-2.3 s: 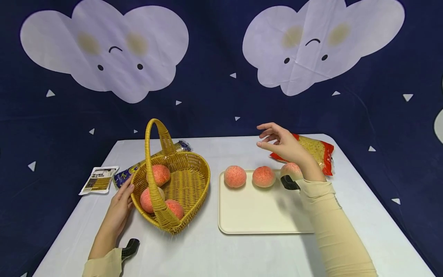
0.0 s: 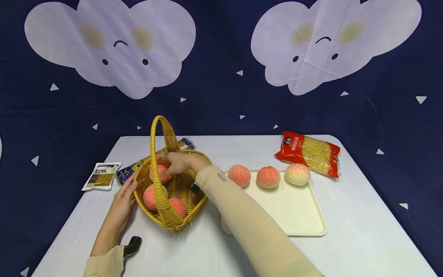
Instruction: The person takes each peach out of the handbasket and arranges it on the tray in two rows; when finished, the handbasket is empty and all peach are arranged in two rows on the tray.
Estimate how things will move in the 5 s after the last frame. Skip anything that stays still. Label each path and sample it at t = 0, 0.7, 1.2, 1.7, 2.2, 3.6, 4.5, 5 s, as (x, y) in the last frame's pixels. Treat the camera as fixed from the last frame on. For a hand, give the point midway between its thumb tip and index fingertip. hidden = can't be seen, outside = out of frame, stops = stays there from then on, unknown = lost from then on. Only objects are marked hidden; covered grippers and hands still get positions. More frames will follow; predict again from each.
pink peach: (161, 173) (161, 174) (163, 174) (165, 174) (165, 174) (169, 173) (180, 167) (197, 171)
right hand: (156, 169) (157, 171) (160, 170) (163, 171) (163, 172) (165, 171) (177, 167) (194, 172)

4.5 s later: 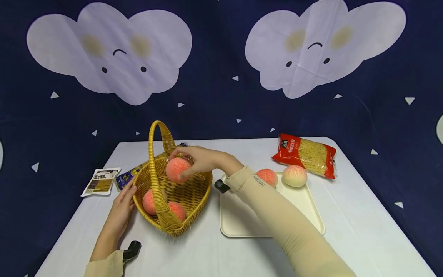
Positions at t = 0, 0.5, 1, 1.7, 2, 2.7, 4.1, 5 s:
pink peach: (179, 170) (196, 173) (216, 181) (230, 194) (233, 199) (237, 206) (238, 210) (238, 212)
right hand: (175, 170) (192, 174) (212, 183) (227, 195) (230, 199) (234, 205) (235, 211) (235, 212)

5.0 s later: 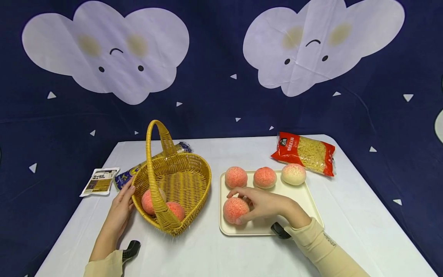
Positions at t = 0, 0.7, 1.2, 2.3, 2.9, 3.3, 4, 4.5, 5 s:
pink peach: (153, 202) (153, 202) (153, 202) (153, 202) (153, 202) (153, 201) (154, 199) (165, 185) (175, 177)
right hand: (234, 211) (219, 187) (194, 175) (154, 177) (149, 188) (148, 195) (154, 197) (159, 185) (170, 177)

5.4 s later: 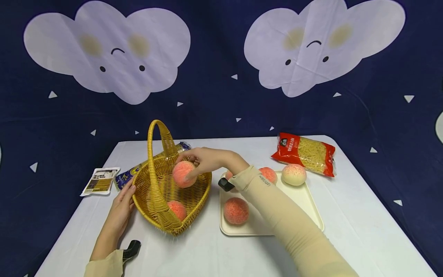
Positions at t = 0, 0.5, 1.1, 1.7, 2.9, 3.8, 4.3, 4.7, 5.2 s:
pink peach: (185, 174) (202, 171) (226, 175) (248, 183) (270, 196) (276, 207) (277, 209) stops
right hand: (180, 173) (199, 170) (224, 174) (246, 182) (270, 194) (276, 204) (278, 206) stops

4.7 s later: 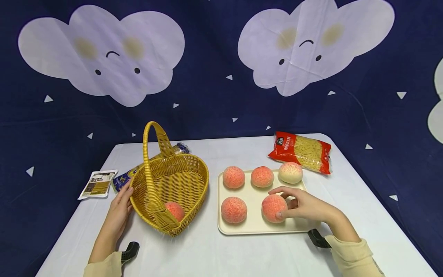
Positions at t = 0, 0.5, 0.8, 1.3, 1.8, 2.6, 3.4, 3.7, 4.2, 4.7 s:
pink peach: (274, 209) (273, 209) (273, 209) (272, 205) (271, 204) (270, 204) stops
right hand: (275, 205) (275, 207) (275, 208) (274, 204) (272, 202) (271, 202) (245, 172) (222, 167) (195, 172) (176, 180)

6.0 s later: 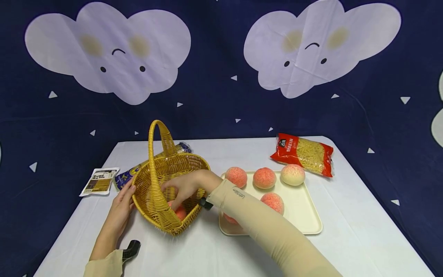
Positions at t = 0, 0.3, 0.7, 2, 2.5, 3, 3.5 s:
pink peach: (177, 211) (177, 210) (178, 210) (174, 197) (174, 196) (179, 184) (199, 169)
right hand: (165, 202) (166, 209) (168, 208) (166, 195) (167, 198) (175, 184) (196, 169)

